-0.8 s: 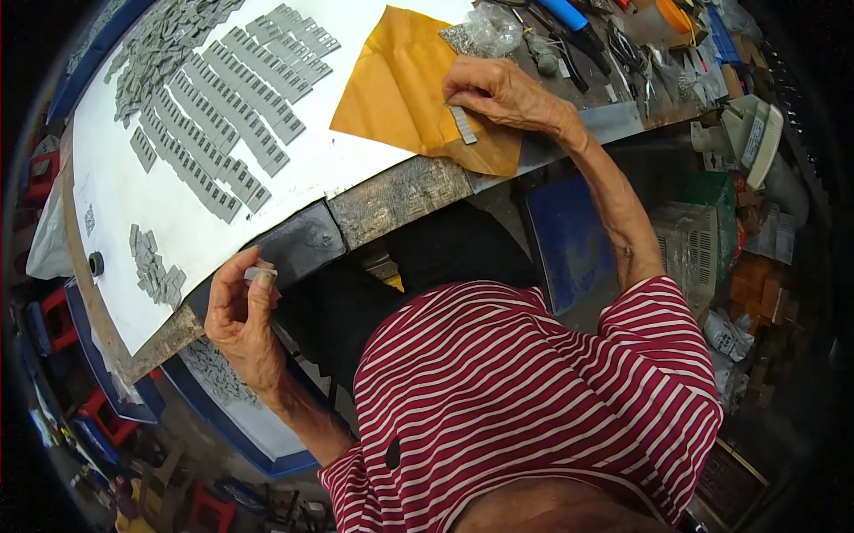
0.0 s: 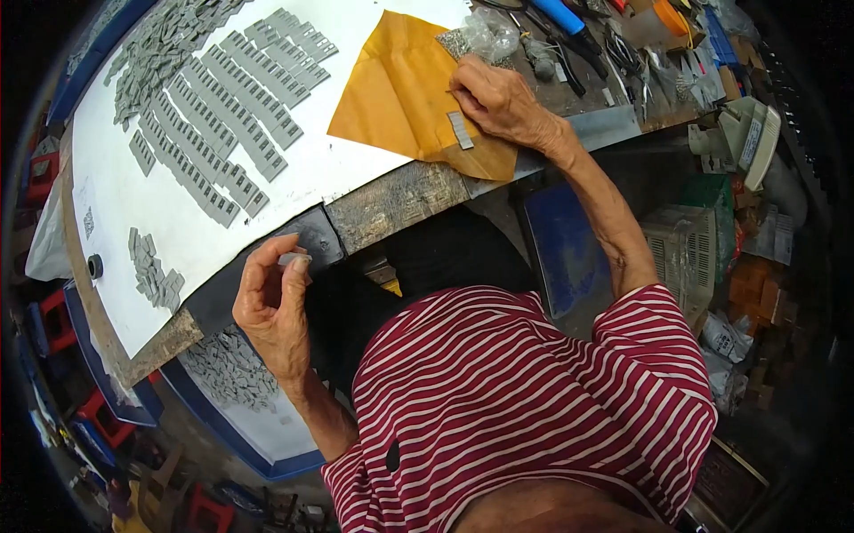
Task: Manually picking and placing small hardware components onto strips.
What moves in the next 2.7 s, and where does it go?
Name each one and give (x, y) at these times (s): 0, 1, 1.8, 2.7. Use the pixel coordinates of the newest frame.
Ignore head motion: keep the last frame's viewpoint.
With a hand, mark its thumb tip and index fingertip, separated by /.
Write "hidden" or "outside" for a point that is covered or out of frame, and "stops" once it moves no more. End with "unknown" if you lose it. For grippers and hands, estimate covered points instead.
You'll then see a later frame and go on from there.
small gray strips: (294, 260) (308, 256) (315, 235) hidden
left hand: (300, 256)/(291, 236) (304, 262)/(297, 238) (309, 236)/(311, 223) unknown

